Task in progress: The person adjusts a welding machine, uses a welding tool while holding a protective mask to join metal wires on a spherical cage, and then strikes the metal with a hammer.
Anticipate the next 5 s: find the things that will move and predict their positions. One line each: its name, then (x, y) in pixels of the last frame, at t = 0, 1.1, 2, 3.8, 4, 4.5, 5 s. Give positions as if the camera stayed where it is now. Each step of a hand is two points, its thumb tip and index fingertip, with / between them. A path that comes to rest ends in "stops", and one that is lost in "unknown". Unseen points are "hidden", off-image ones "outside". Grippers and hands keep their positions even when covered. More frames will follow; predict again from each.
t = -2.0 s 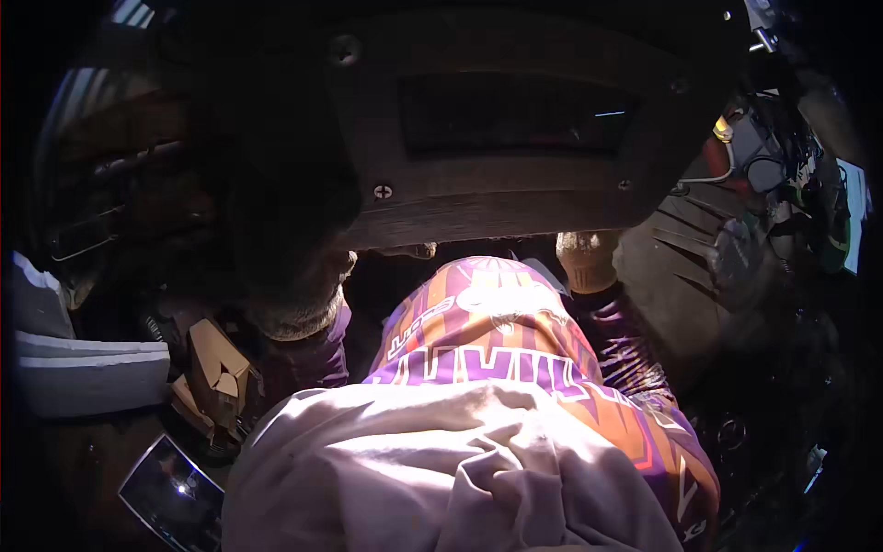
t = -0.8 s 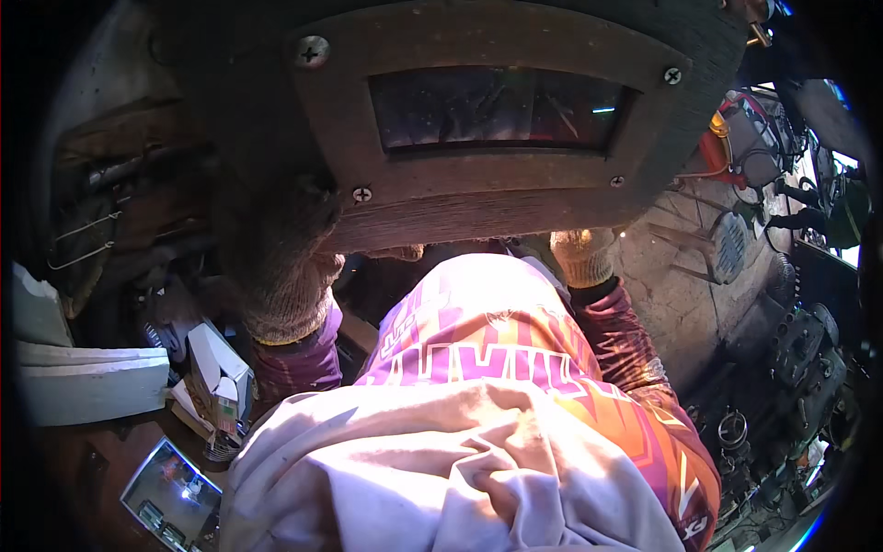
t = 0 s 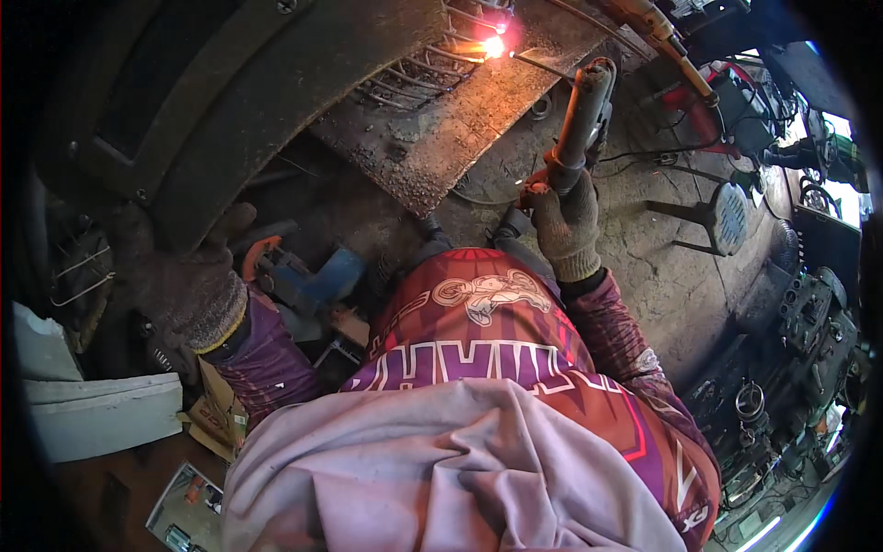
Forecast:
handheld welding mask: (186, 69) (293, 72) (190, 86) (424, 126) (415, 130) (429, 128) (414, 134)
welding electrode holder: (579, 127) (558, 131) (588, 128) hidden hidden hidden hidden
left hand: (125, 230)/(133, 172) (184, 202)/(184, 170) (149, 213)/(168, 164) (283, 202)/(267, 168) (279, 207)/(260, 181) (305, 220)/(293, 194) (281, 238)/(273, 194)
right hand: (538, 186)/(547, 158) (519, 176)/(528, 161) (550, 177)/(558, 157) (521, 211)/(521, 193) (518, 214)/(516, 197) (517, 216)/(520, 199) (509, 214)/(515, 196)

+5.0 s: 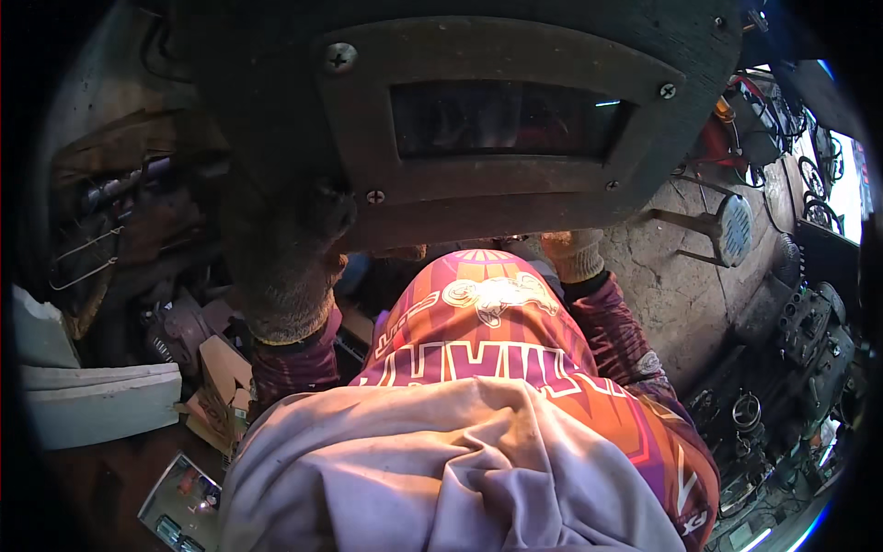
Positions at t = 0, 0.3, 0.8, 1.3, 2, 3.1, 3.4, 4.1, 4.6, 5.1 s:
handheld welding mask: (490, 116) (481, 112) (213, 67) (237, 83) (212, 23) outside stops
welding electrode holder: hidden hidden (632, 162) (656, 184) (646, 181) (649, 178) (652, 182) (652, 174) (658, 174) (653, 169)
spherical wire cage: (473, 41) (473, 41) (473, 41) (473, 41) (473, 41) (439, 21) (452, 12) outside outside (447, 7)
left hand: (314, 218)/(309, 169) (305, 220)/(292, 156) (154, 216)/(176, 156) (214, 144)/(236, 127) (239, 60)/(217, 69) (338, 27)/(361, 29) (337, 11)/(369, 6) outside outside (321, 21)/(337, 25)
right hand: (534, 213)/(541, 196) (541, 209)/(549, 194) (601, 203)/(598, 182) (639, 204)/(625, 197) (626, 208)/(617, 204) (630, 204)/(620, 201) (632, 204)/(620, 202) (634, 201)/(623, 199) (643, 201)/(632, 199) (641, 200)/(630, 196)

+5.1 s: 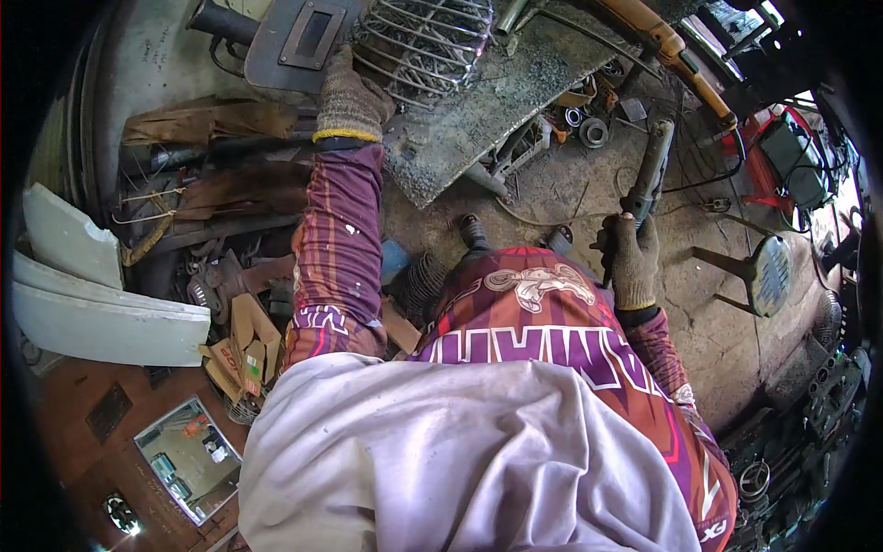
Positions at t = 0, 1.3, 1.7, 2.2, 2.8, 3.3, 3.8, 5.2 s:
handheld welding mask: (306, 37) (305, 40) (279, 50) (265, 118) (398, 196) (361, 170) (336, 127) (294, 73)
welding electrode holder: (644, 182) (601, 147) (579, 154) (569, 141) (579, 143) (561, 132) (544, 126) (546, 121)
spherical wire cage: (421, 36) (418, 54) stops
left hand: (341, 47)/(357, 49) (314, 75)/(308, 75) (312, 83)/(302, 88) (240, 190)/(260, 163) (349, 259)/(348, 226) (311, 249)/(314, 215) (272, 205)/(275, 176) (224, 170)/(247, 149)
right hand: (626, 213)/(622, 210) (576, 200)/(561, 192) (551, 213)/(550, 188) (554, 197)/(549, 181) (556, 195)/(552, 180) (543, 190)/(540, 179) (529, 182)/(529, 172) (530, 180)/(529, 175)

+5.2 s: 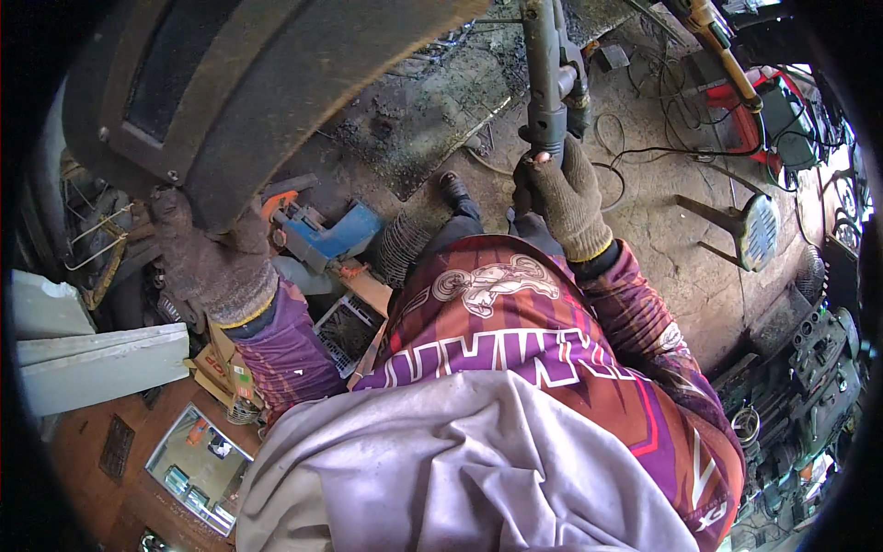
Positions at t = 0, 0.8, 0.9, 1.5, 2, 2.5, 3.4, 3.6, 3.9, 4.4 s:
handheld welding mask: (207, 62) (470, 90) (474, 89) (482, 87) (481, 81) (204, 82) (201, 55) (209, 59) (340, 50) (479, 90)
welding electrode holder: (549, 83) hidden hidden hidden hidden (574, 92) (548, 88) (544, 87) (545, 132) hidden
left hand: (151, 210)/(174, 169) (325, 191)/(305, 124) (324, 191)/(307, 125) (310, 201)/(297, 160) (323, 196)/(320, 174) (166, 202)/(179, 162) (155, 183)/(174, 149) (157, 181)/(173, 154) (230, 185)/(237, 144) (325, 206)/(301, 173)
right hand: (533, 156)/(528, 146) (529, 185)/(532, 168) (529, 186)/(532, 168) (530, 187)/(527, 169) (523, 178)/(521, 170) (564, 158)/(542, 137) (538, 161)/(525, 150) (535, 161)/(525, 150) (533, 160)/(525, 148) (538, 174)/(526, 180)

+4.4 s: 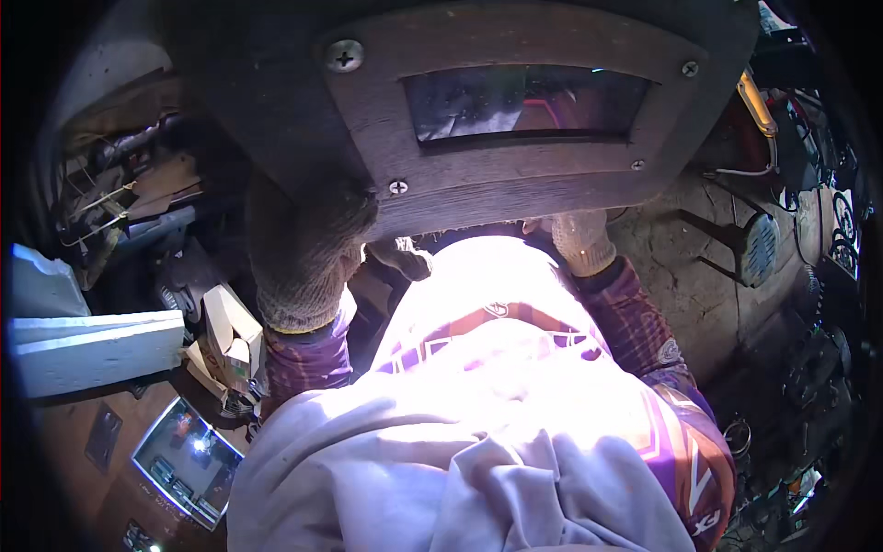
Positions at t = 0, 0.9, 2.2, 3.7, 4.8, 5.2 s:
handheld welding mask: (504, 102) (519, 105) (234, 50) outside outside outside
welding electrode holder: hidden hidden (564, 110) (594, 118) (687, 172) (707, 173)
left hand: (342, 203)/(321, 168) (342, 210)/(315, 175) (166, 175)/(186, 134) (210, 104)/(218, 75) (175, 89)/(186, 76) (283, 29)/(258, 32)
right hand: (548, 186)/(536, 191) (531, 199)/(540, 179) (552, 177)/(546, 167) (568, 176)/(566, 165) (643, 196)/(647, 186) (673, 205)/(674, 199)

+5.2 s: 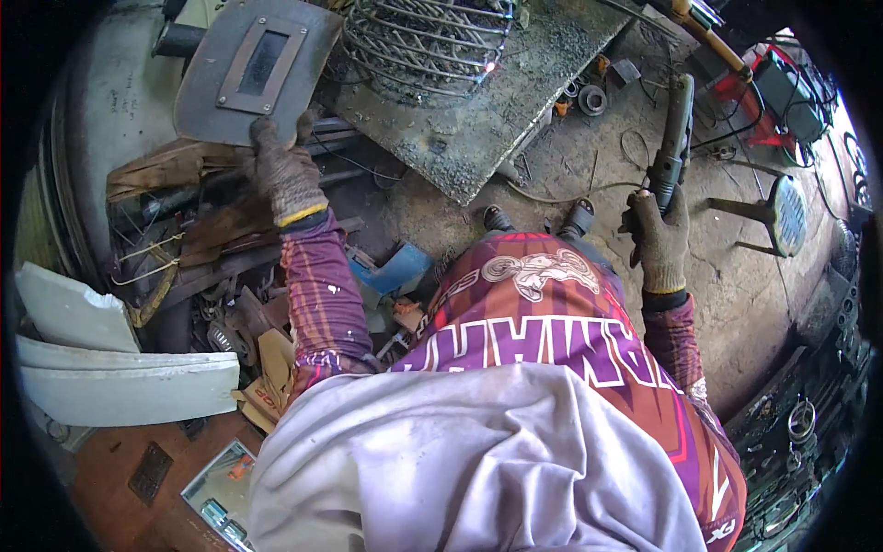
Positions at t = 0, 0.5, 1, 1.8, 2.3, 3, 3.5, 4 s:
handheld welding mask: (259, 66) (250, 55) (279, 42) (288, 35) stops
left hand: (264, 115)/(249, 118) (270, 98)/(261, 101) (308, 81)/(310, 84) (315, 135)/(301, 146) (432, 227)/(427, 224) (504, 298)/(491, 285) (392, 189)/(391, 197) (336, 51)/(351, 46)

